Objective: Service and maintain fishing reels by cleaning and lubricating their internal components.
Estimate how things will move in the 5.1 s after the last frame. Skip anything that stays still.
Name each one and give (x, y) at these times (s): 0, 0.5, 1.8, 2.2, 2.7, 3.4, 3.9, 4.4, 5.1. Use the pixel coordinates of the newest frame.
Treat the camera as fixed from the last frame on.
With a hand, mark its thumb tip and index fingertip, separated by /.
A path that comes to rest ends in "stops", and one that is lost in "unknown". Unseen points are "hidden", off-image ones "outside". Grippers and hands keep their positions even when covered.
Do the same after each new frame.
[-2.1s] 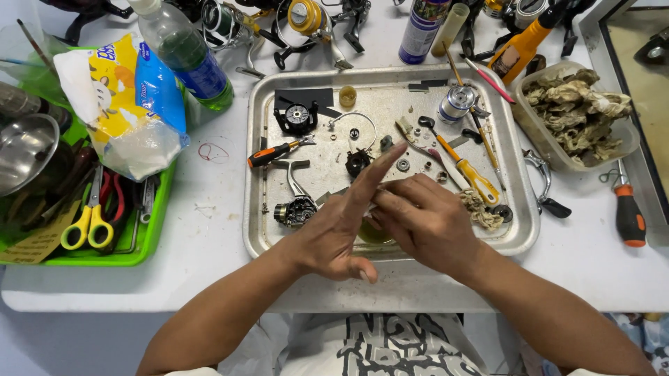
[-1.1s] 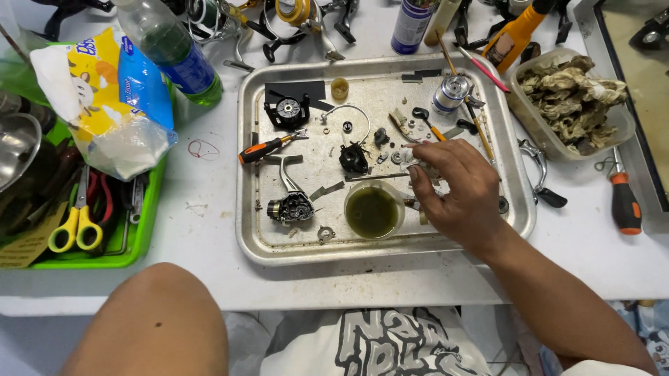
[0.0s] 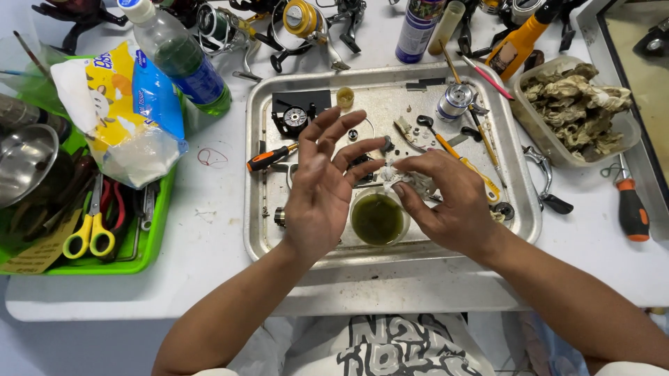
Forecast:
crumpled white tissue: (408, 180) (404, 186) (409, 205) (403, 189) (396, 196) (401, 197) (379, 193) (353, 197) (328, 180)
left hand: (326, 157)/(338, 114) (392, 189)/(387, 176) (388, 195)/(382, 191) (389, 200)/(382, 189) (392, 203)/(383, 186) (387, 198)/(377, 164) (377, 192)/(369, 157) (344, 191)/(357, 166) (316, 176)/(325, 147)
right hand: (395, 186)/(399, 167) (397, 186)/(399, 177) (388, 201)/(389, 195) (411, 188)/(404, 178) (402, 192)/(401, 183) (403, 197)/(400, 190) (413, 189)/(412, 182) (468, 227)/(471, 228) (417, 218)/(411, 201)

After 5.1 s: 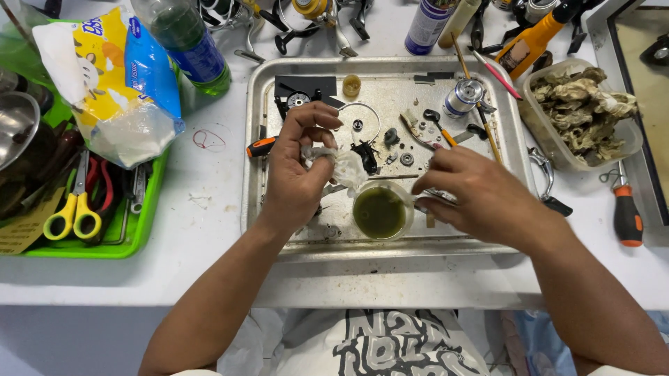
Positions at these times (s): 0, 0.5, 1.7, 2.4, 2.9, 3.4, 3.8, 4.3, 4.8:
crumpled white tissue: (337, 165) (339, 175) (357, 213) stops
left hand: (324, 161)/(337, 130) (325, 167)/(339, 136) (376, 200)/(376, 169) (370, 198)/(366, 160) stops
right hand: (421, 210)/(415, 192) (368, 216)/(372, 213) (413, 202)/(400, 184) (433, 211)/(409, 173) (420, 215)/(393, 173) (443, 199)/(420, 169) (436, 205)/(410, 171) (421, 208)/(394, 163) (445, 198)/(420, 160)

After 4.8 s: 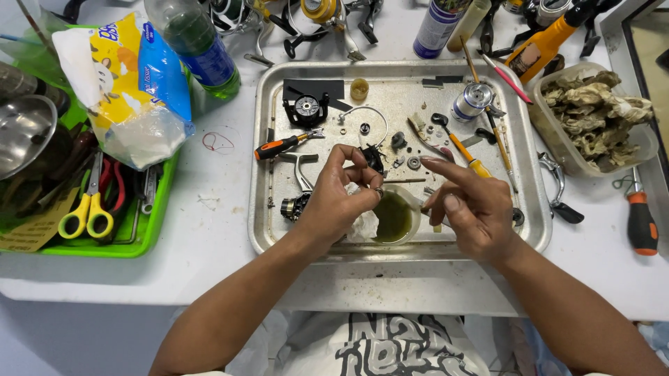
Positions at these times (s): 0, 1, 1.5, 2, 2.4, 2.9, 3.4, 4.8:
crumpled white tissue: (361, 216) (346, 187) (340, 186) (355, 196) (355, 195) (354, 194) (357, 217) hidden
small metal ball bearing: (377, 191) (389, 202) (382, 224) (382, 216) (391, 203) (375, 194) (378, 194) (388, 202)
left hand: (374, 198)/(364, 164) (380, 187)/(361, 153) (377, 180)/(359, 156) (379, 194)/(375, 184) (385, 211)/(384, 185) (371, 201)/(368, 167) (372, 203)/(368, 170) (379, 203)/(377, 171)
right hand: (448, 203)/(422, 164) (399, 205)/(398, 202) (389, 229)/(392, 223) (391, 223)/(392, 217) (396, 204)/(397, 200) (415, 214)/(390, 192) (424, 217)/(401, 181) (397, 206)/(397, 201)

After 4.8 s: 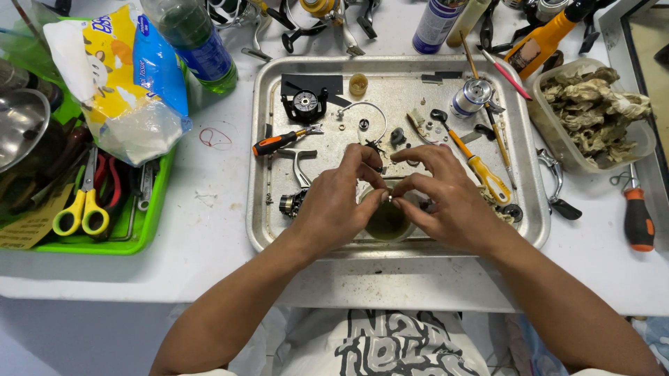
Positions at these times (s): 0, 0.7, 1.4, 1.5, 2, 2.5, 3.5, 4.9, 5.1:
crumpled white tissue: hidden hidden hidden hidden (365, 208) (384, 206) hidden hidden hidden
pink and white toothbrush: (432, 143) (432, 143) (432, 143) (432, 143) (432, 143) (432, 143) (445, 139) (421, 211) (423, 207)
small metal ball bearing: (389, 197) (389, 213) (388, 202) (388, 200) (387, 191) (394, 191) hidden hidden hidden
left hand: (381, 199)/(378, 166) (378, 201)/(385, 183) (373, 203)/(381, 174) (370, 203)/(381, 176) (380, 192)/(380, 171) (389, 197)/(380, 175) (368, 214)/(381, 193) (370, 211)/(376, 201) (377, 215)/(379, 199)
right hand: (398, 202)/(398, 197) (397, 214)/(397, 212) (395, 212)/(400, 208) (392, 215)/(403, 212) (387, 222)/(394, 204) (399, 214)/(410, 218) (445, 140)/(453, 137) (431, 214)/(429, 206) (438, 207)/(430, 194)

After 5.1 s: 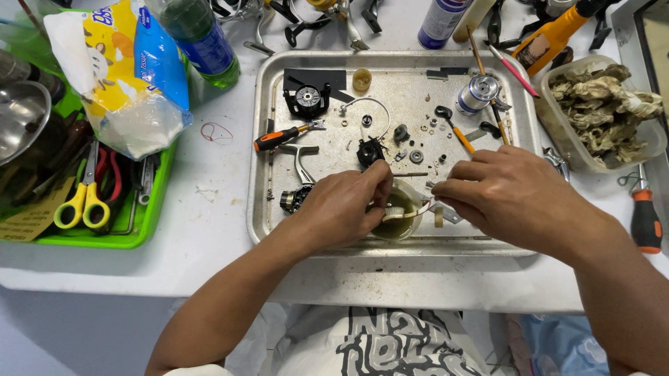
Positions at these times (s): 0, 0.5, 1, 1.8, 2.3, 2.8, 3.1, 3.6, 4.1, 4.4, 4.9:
pink and white toothbrush: (429, 205) (426, 202) (424, 198) (430, 195) (432, 194) (433, 194) (430, 197) (434, 198) (433, 197) (428, 198) (437, 192)
right hand: (443, 205)/(435, 192) (439, 207)/(426, 190) (434, 202)/(419, 189) (442, 193)/(433, 182) (451, 193)/(435, 182) (453, 193)/(435, 182) (444, 198)/(429, 187) (445, 199)/(431, 190) (446, 200)/(429, 189) (440, 204)/(423, 189) (454, 194)/(439, 182)

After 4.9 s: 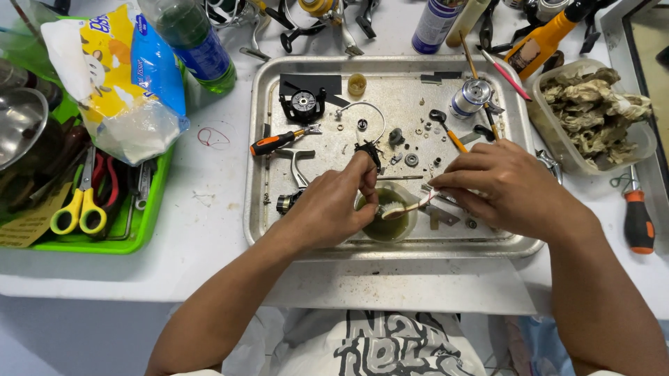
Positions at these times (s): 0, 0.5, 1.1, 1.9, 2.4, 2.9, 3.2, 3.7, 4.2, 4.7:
pink and white toothbrush: (430, 195) (433, 158) (409, 177) (415, 165) (414, 165) (458, 192) (431, 207) (419, 205) (424, 201) (422, 198)
small metal ball bearing: hidden (387, 210) (399, 211) (396, 195) (393, 198) hidden hidden hidden hidden hidden
left hand: (371, 209)/(373, 193) (381, 208)/(374, 187) (395, 211)/(384, 179) (388, 199)/(374, 173) (384, 200)/(376, 175) (367, 206)/(367, 192) (371, 197)/(372, 197) (368, 213)/(374, 199) stops
right hand: (447, 197)/(432, 185) (445, 181)/(432, 169) (402, 213)/(402, 211) (399, 202)/(401, 197) (399, 201)/(401, 201) (456, 202)/(450, 192) (435, 211)/(445, 202) (423, 207)/(426, 198) (433, 197)/(433, 190) (431, 197)/(427, 188)

